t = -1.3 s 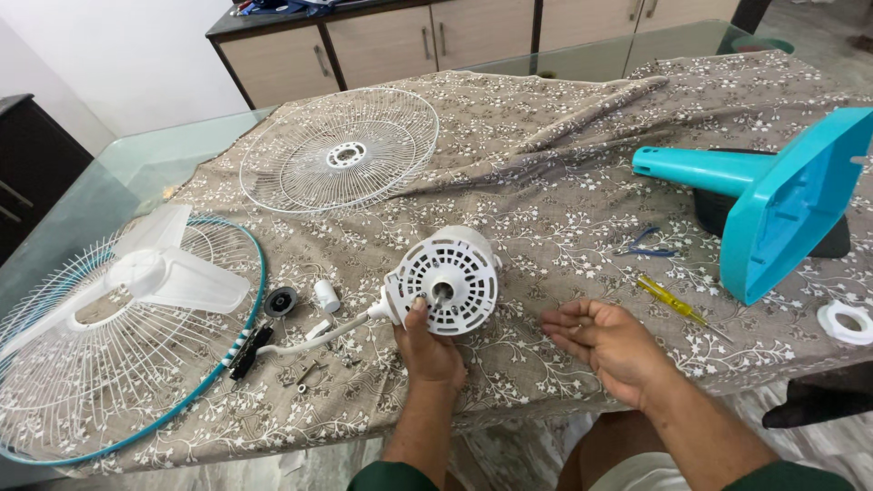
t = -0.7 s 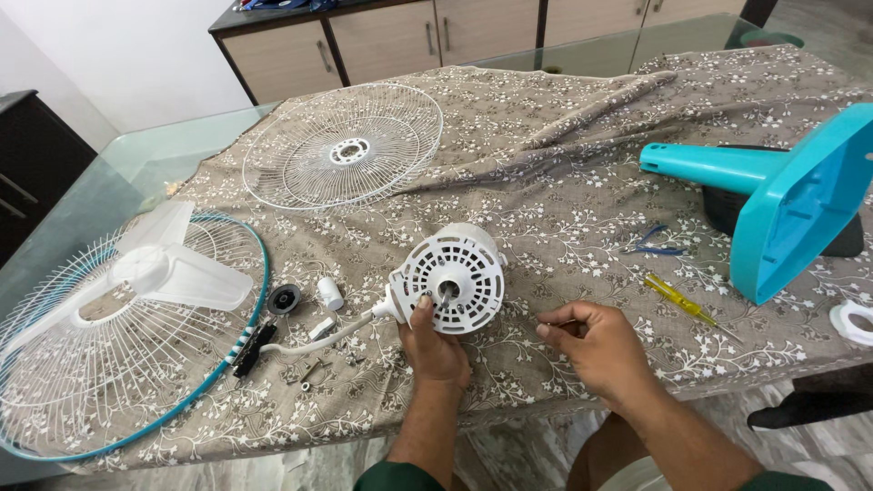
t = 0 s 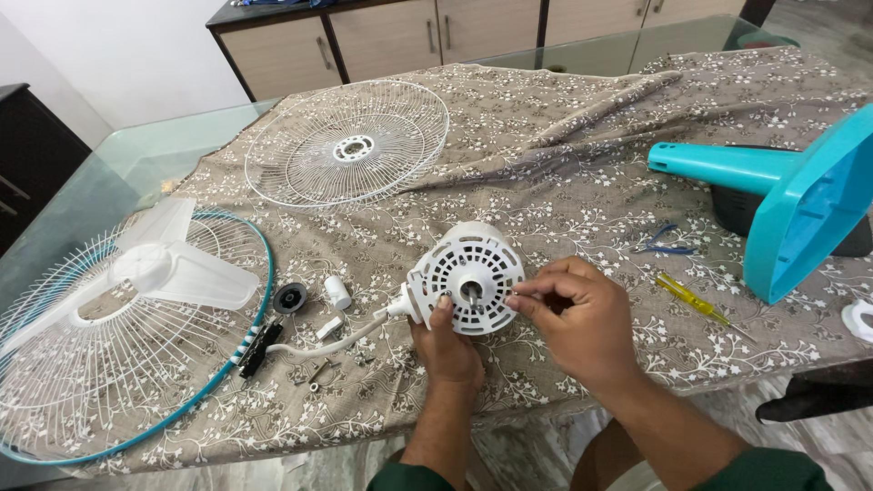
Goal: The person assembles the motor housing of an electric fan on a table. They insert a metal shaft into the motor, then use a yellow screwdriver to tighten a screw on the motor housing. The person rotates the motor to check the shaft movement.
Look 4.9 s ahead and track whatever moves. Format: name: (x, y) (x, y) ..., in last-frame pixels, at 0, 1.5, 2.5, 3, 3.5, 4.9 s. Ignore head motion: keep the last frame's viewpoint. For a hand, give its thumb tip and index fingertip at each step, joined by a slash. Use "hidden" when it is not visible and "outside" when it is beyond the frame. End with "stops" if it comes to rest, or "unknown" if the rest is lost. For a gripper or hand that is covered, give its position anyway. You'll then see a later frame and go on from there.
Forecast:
yellow screwdriver: (698, 303) (698, 303) (698, 303) (698, 303) (698, 303) (681, 289)
left hand: (447, 302)/(433, 278) (454, 303)/(433, 281) (456, 305)/(435, 285) (457, 303)/(441, 285) (456, 304)/(436, 281) (464, 306)/(438, 286)
right hand: (512, 301)/(518, 290) (505, 287)/(526, 253) (508, 289)/(516, 245) (506, 288)/(516, 248) (507, 287)/(517, 247) (679, 301)/(693, 260)

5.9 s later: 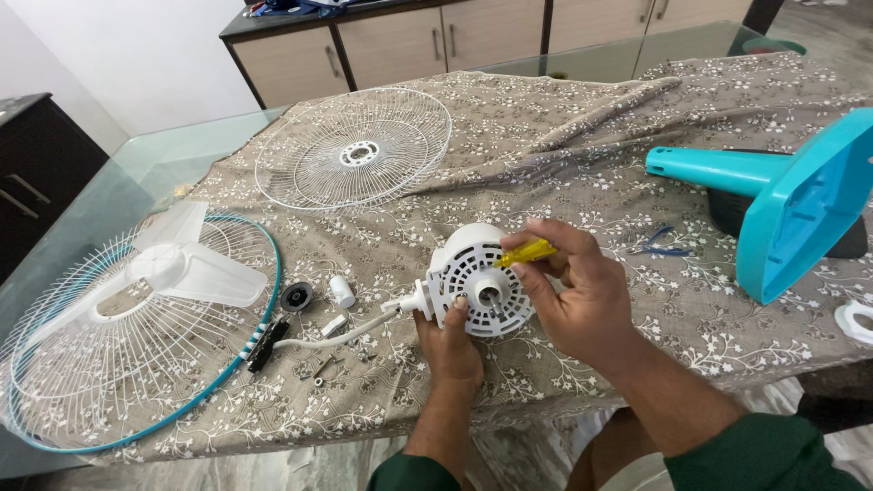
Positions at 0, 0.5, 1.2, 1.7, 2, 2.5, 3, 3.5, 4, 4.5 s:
white fan motor housing with cord: (480, 280) (478, 278) (461, 284) (469, 258) (475, 259) (503, 282) (529, 291) stops
yellow screwdriver: (524, 254) (509, 263) (502, 273) (498, 280) (495, 284) (601, 328) (624, 348) (633, 352) stops
left hand: (462, 303)/(434, 284) (460, 301)/(436, 278) (460, 302)/(434, 284) (455, 302)/(433, 280) (472, 302)/(441, 283) (499, 314)/(460, 293) (537, 332)/(480, 274) (540, 334)/(475, 269) (540, 334)/(476, 270) (546, 336)/(487, 270)
right hand: (517, 267)/(528, 223) (503, 274)/(501, 242) (485, 284)/(472, 257) (471, 314)/(452, 301) (478, 313)/(470, 288) (588, 346)/(601, 316) (620, 359)/(626, 351) (629, 366)/(641, 355) (629, 372)/(640, 364) (634, 375)/(646, 365)

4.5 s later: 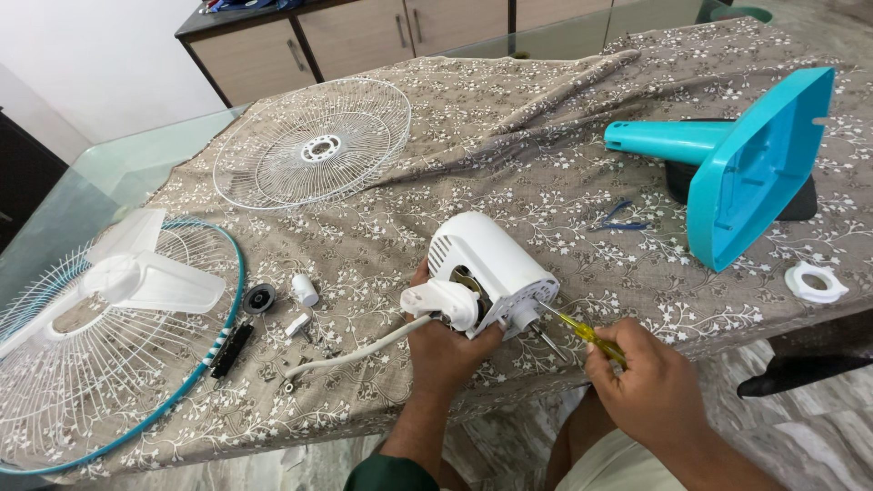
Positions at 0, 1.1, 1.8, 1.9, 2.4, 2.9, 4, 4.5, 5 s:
yellow screwdriver: (584, 331) (577, 324) (580, 327) (583, 325) (579, 324) (570, 325) (575, 326) (569, 321) (568, 321)
left hand: (501, 319)/(440, 258) (499, 324)/(451, 266) (499, 323)/(457, 270) (499, 323)/(457, 269) (500, 321)/(459, 273) (500, 318)/(460, 271) (499, 317)/(464, 277) (495, 317)/(455, 273) (495, 320)/(455, 271)
right hand: (591, 349)/(603, 338) (583, 319)/(585, 344) (572, 334)/(587, 327) (573, 330)/(588, 332) (574, 331)/(576, 333) (576, 338)/(577, 337) (572, 335)/(582, 335) (577, 321)/(578, 331) (573, 315)/(569, 339)

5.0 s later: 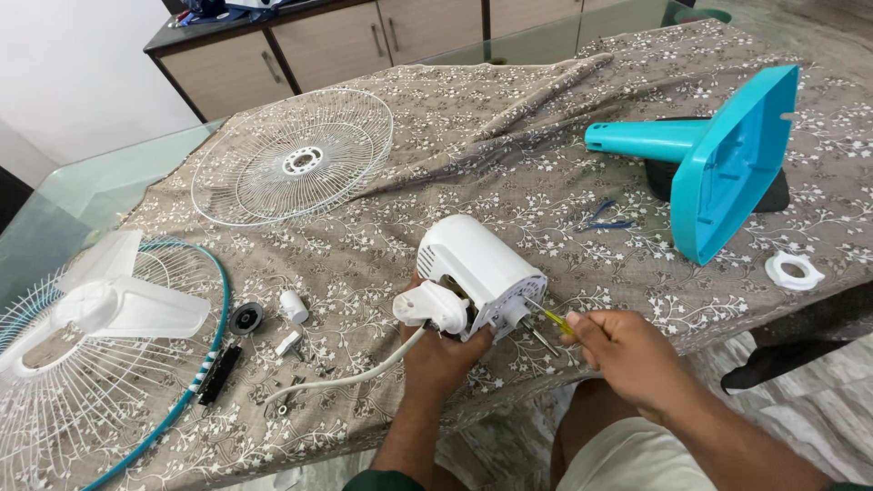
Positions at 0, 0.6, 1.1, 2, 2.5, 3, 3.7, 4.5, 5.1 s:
yellow screwdriver: (563, 323) (562, 321) (557, 320) (554, 319) (575, 334) (573, 332) (572, 333) (561, 341) (564, 332)
left hand: (491, 327)/(448, 279) (490, 324)/(450, 284) (488, 326)/(437, 275) (485, 324)/(427, 274) (485, 323)/(426, 274) (484, 327)/(430, 273) (487, 327)/(446, 277) (485, 331)/(449, 292) (491, 331)/(454, 292)
right hand: (568, 316)/(565, 341) (566, 320)/(570, 345) (568, 329)/(586, 351) (568, 321)/(572, 343) (567, 342)/(581, 337) (568, 340)/(583, 330) (564, 340)/(578, 334) (570, 332)/(564, 349) (562, 343)/(566, 338)

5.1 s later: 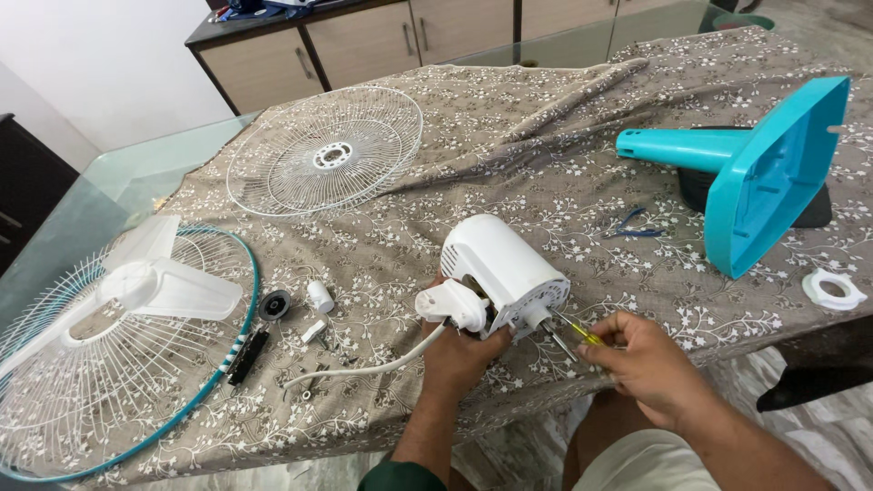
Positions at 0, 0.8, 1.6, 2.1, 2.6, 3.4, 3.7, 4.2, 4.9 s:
yellow screwdriver: (585, 334) (578, 325) (579, 323) (592, 326) (590, 330) (582, 332) (586, 321) (574, 312) (584, 316)
right hand: (583, 345)/(587, 340) (589, 326)/(593, 359) (586, 326)/(582, 336) (588, 334)/(600, 334) (582, 337)/(589, 326) (583, 321)/(581, 338) (577, 330)/(582, 322) (579, 310)/(581, 342) (585, 324)/(583, 313)

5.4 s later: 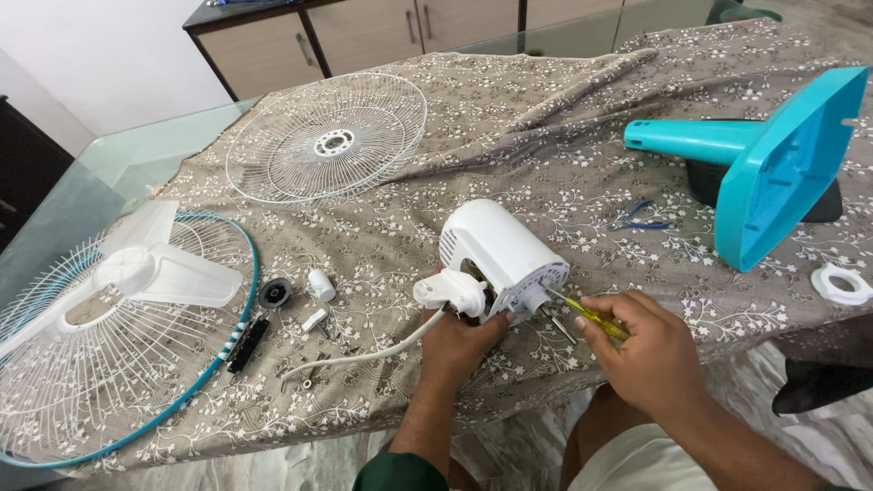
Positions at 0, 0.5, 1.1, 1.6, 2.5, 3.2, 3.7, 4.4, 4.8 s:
white fan motor housing with cord: (501, 261) (499, 261) (501, 257) (501, 256) (501, 256) (504, 257) (498, 257) (484, 276) (477, 281)
yellow screwdriver: (591, 315) (588, 314) (572, 301) (573, 313) (589, 320) (583, 314) (586, 346) (576, 405) (595, 405)
left hand: (510, 315)/(477, 276) (509, 315)/(473, 274) (510, 313)/(477, 282) (509, 310)/(480, 277) (508, 310)/(482, 280) (510, 315)/(486, 285) (501, 315)/(487, 305) (506, 362)/(466, 338) (553, 416)/(540, 394)
right hand: (581, 322)/(586, 302) (581, 321)/(586, 304) (580, 310)/(580, 314) (583, 310)/(571, 326) (581, 329)/(582, 307) (593, 313)/(584, 327) (593, 338)/(578, 340) (593, 417)/(577, 403) (578, 421)/(573, 413)

